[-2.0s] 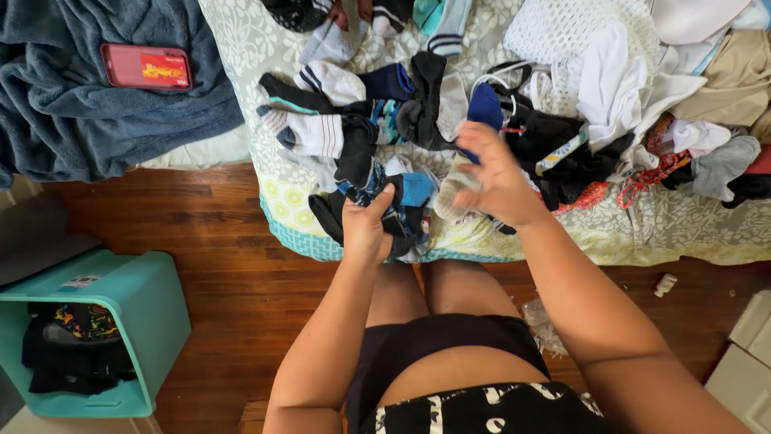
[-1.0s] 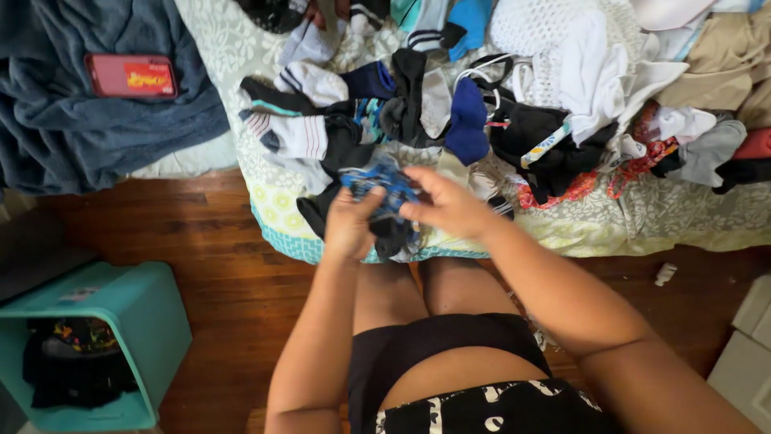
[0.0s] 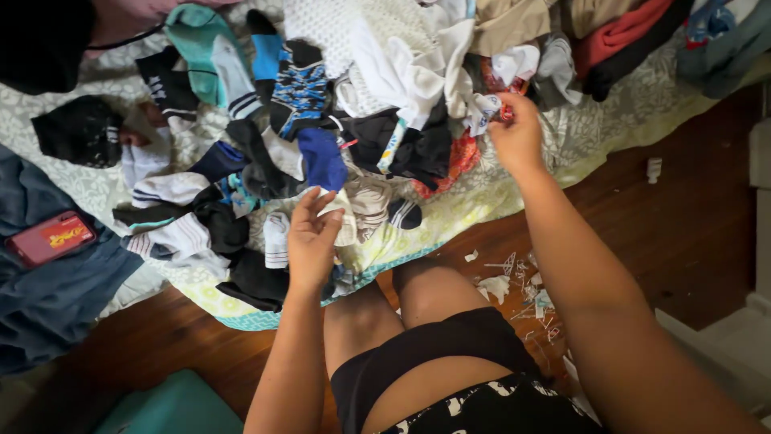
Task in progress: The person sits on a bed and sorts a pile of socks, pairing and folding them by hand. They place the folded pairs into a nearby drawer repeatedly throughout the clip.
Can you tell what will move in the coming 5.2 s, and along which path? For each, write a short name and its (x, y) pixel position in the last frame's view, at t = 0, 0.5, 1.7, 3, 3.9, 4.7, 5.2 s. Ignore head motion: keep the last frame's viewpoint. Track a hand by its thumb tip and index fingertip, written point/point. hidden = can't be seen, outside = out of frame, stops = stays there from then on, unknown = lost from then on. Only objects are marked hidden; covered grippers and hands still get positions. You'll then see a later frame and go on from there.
white sock with blue round prints: (483, 113) (439, 235) (396, 202) (258, 253) stops
white ankle sock: hidden hidden (439, 167) (368, 164) (309, 203) stops
pale blue sock with striped cuff: hidden hidden (426, 214) (256, 227) stops
navy and white striped sock bundle: hidden hidden hidden hidden hidden (473, 102) (424, 183)
black sock with striped cuff: hidden hidden hidden hidden hidden (462, 140) (464, 167)
left hand: (339, 216)/(320, 188) (452, 233)/(438, 205) (410, 241)/(408, 219) (258, 298)/(251, 285) (238, 309)/(228, 294) (288, 248)/(257, 237) (429, 211)/(404, 178)
right hand: (491, 120)/(499, 96) (463, 215)/(461, 213) (467, 199)/(441, 163) (380, 188)/(363, 162) (374, 215)/(375, 203) (475, 130)/(489, 113) (443, 218)/(451, 201)

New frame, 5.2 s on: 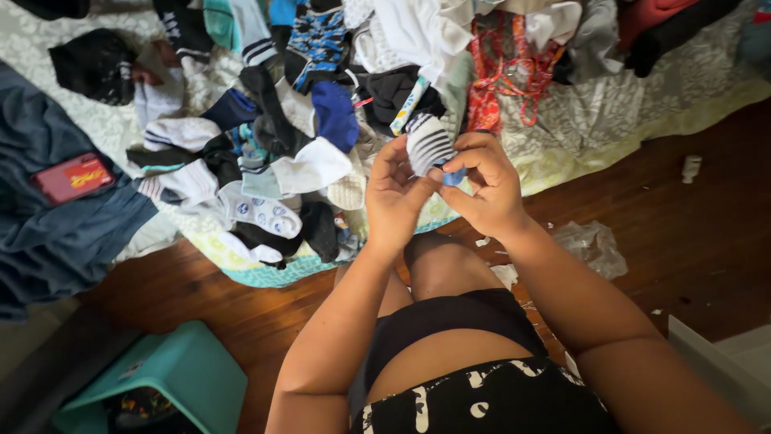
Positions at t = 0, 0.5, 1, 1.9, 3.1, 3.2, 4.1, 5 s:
navy and white striped sock bundle: (430, 147) (336, 206) (346, 250) (361, 224) (364, 234) stops
pale green grip sock: (453, 106) (420, 182) (402, 195) (373, 171) stops
black sock with striped cuff: (477, 139) (475, 171) (473, 208) (437, 196) (317, 199) stops
gray socks: (595, 41) (595, 41) (595, 41) (595, 41) (655, 65) (592, 112) (468, 207) (432, 233)
left hand: (434, 178)/(411, 142) (324, 218)/(327, 205) (330, 263)/(327, 251) (344, 228)/(343, 217) (361, 205)/(331, 176) (411, 214)/(390, 173) (432, 222)/(437, 195) (422, 223)/(413, 222)
right hand: (447, 188)/(457, 169) (458, 191)/(461, 171) (414, 239)/(426, 235) (467, 205)/(457, 198) (633, 102)/(637, 91) (599, 143)/(593, 134) (502, 184)/(485, 183) (632, 102)/(630, 87)

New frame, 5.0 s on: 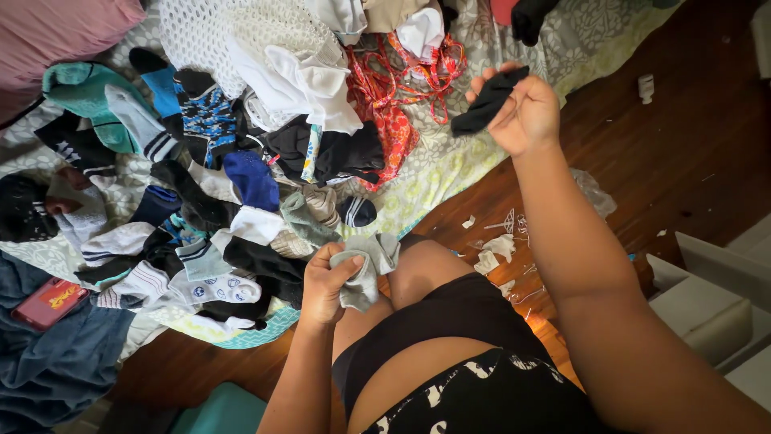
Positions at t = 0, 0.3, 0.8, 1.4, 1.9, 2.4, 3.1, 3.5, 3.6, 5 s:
small white sock: (227, 322) (227, 322) (227, 322) (227, 322) (227, 322) (227, 322) (236, 311) (181, 358) (183, 342) (239, 309)
gray socks: (365, 268) (374, 265) (359, 268) (381, 268) (368, 258) (313, 202) hidden hidden hidden hidden
black ankle sock: (488, 101) (473, 92) (397, 92) stops
pale pink sock: hidden hidden (399, 46) (374, 226) (348, 217) (295, 150) (277, 167) stops
small white sock: (420, 31) (420, 31) (420, 31) (382, 219) (390, 173) (355, 40) (208, 288) (215, 281) (146, 326) (236, 300)
small black sock: hidden hidden (442, 60) (418, 231) (438, 183) (417, 38) hidden hidden hidden hidden
left hand: (357, 259)/(349, 260) (366, 255)/(355, 258) (355, 258)/(343, 260) (373, 241)/(379, 229) (356, 238)/(359, 225) (321, 204)/(280, 190) (221, 316)/(224, 312) (194, 357)/(178, 349) (198, 339)/(195, 330) (247, 305)/(250, 301)
right hand: (519, 81)/(512, 68) (483, 31)/(473, 33) (412, 59)/(435, 44) (400, 225)/(395, 214) (424, 157)/(424, 143) (369, 84)/(367, 71) (208, 293)/(180, 270) (241, 303)/(230, 291) (207, 367)/(171, 351) (275, 270)/(274, 272)

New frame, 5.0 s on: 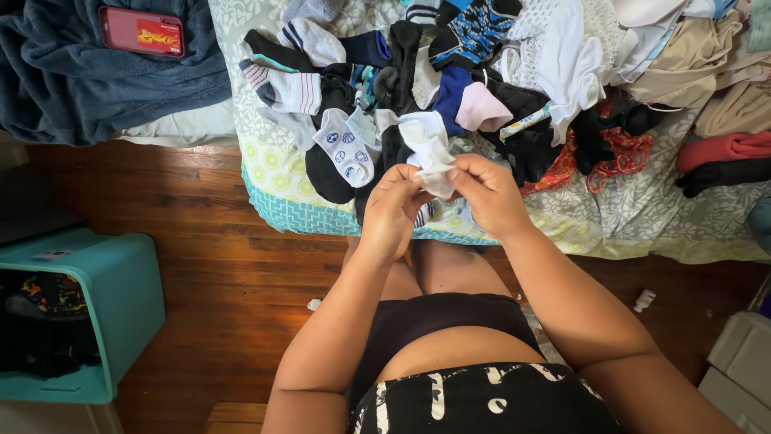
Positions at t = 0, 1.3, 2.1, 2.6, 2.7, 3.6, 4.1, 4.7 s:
small white sock: (434, 172) (416, 197) (301, 174) (295, 173) (293, 171) (301, 174) stops
black ankle sock: (590, 140) (590, 140) (590, 140) (590, 140) (590, 140) (585, 125) (569, 226) (485, 205)
black ankle sock: hidden hidden hidden hidden hidden (587, 128) (604, 198) (565, 192)
small white sock: (435, 164) (418, 197) (302, 174) (296, 173) (294, 172) (302, 175) stops
left hand: (415, 177)/(420, 176) (392, 185)/(393, 177) (303, 179)/(295, 168) (298, 174)/(284, 168) (293, 173)/(275, 166) (474, 195)/(470, 169) (568, 242)/(572, 203) (487, 208)/(492, 201)
right hand: (450, 174)/(442, 174) (411, 186)/(409, 192) (516, 158)/(530, 144) (580, 201)/(591, 191) (571, 216)/(579, 199) (590, 148)/(616, 113) (585, 221)/(584, 201) (595, 210)/(567, 201)

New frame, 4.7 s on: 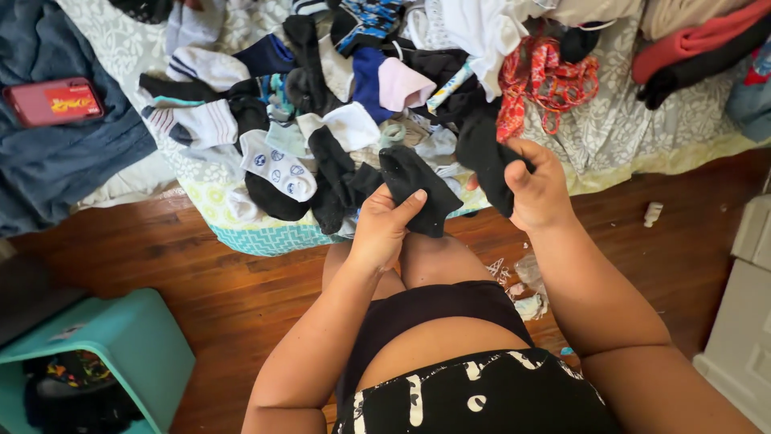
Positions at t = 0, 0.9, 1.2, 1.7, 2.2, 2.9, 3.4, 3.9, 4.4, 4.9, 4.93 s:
black ankle sock: (418, 189) (367, 196) (367, 178) (366, 197) (363, 254) (217, 210) (228, 200) (239, 191) stops
black ankle sock: (488, 157) (407, 174) (456, 123) (372, 196) (365, 254) (218, 212) (230, 202) (242, 192) stops
rolled black sock ball: (578, 42) (578, 42) (578, 42) (578, 42) (578, 42) (578, 42) (578, 42) (597, 38) (604, 106) (424, 199) (409, 203)
left hand: (420, 193)/(424, 184) (368, 179)/(364, 166) (340, 183)/(366, 163) (377, 221)/(377, 215) (347, 247)/(347, 246) (193, 197)/(199, 198) (242, 178)/(204, 165) (209, 191)/(186, 181) (351, 165)/(328, 147) (426, 215)/(423, 187) (411, 217)/(408, 191)
right hand: (517, 171)/(494, 165) (479, 176)/(478, 171) (442, 183)/(441, 166) (384, 226)/(384, 216) (383, 241)/(364, 241) (358, 276)/(351, 259) (454, 188)/(455, 185) (606, 37)/(611, 41) (623, 115)/(607, 94) (485, 174)/(477, 171) (495, 162)/(487, 162)

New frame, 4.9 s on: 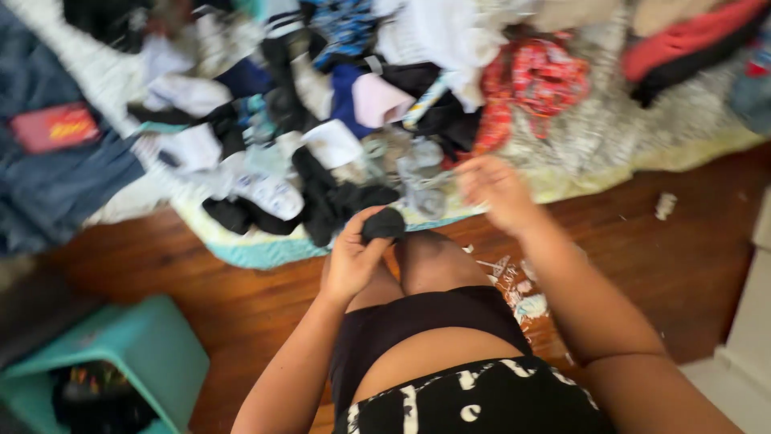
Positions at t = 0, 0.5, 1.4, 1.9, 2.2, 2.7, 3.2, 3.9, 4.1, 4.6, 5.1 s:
small white sock: (220, 230) (220, 230) (220, 230) (214, 227) (219, 228) (421, 269) outside outside outside outside outside
navy and white striped sock bundle: (360, 224) (360, 224) (357, 226) (375, 251) (388, 272) (420, 317) outside outside outside outside outside
black ankle sock: (227, 215) (227, 215) (218, 233) (213, 280) (212, 279) (376, 281) outside outside outside outside outside
black ankle sock: (229, 216) (229, 216) (220, 233) (214, 280) (214, 280) (378, 284) outside outside outside outside outside
small white sock: (221, 230) (221, 230) (221, 230) (215, 227) (220, 228) (422, 270) outside outside outside outside outside
rolled black sock ball: (383, 224) (219, 275) (216, 252) (207, 300) (203, 301) (339, 321) outside outside outside outside outside
left hand: (388, 236)/(384, 211) (219, 275)/(212, 257) (226, 244)/(220, 231) (219, 291)/(216, 271) (218, 291)/(219, 274) (354, 294)/(372, 273) outside outside outside outside outside
right hand: (473, 174)/(466, 174) (606, 8)/outside (371, 236)/(360, 224) (251, 257)/(220, 243) (240, 250)/(229, 247) (438, 298)/(429, 267) outside outside outside outside outside

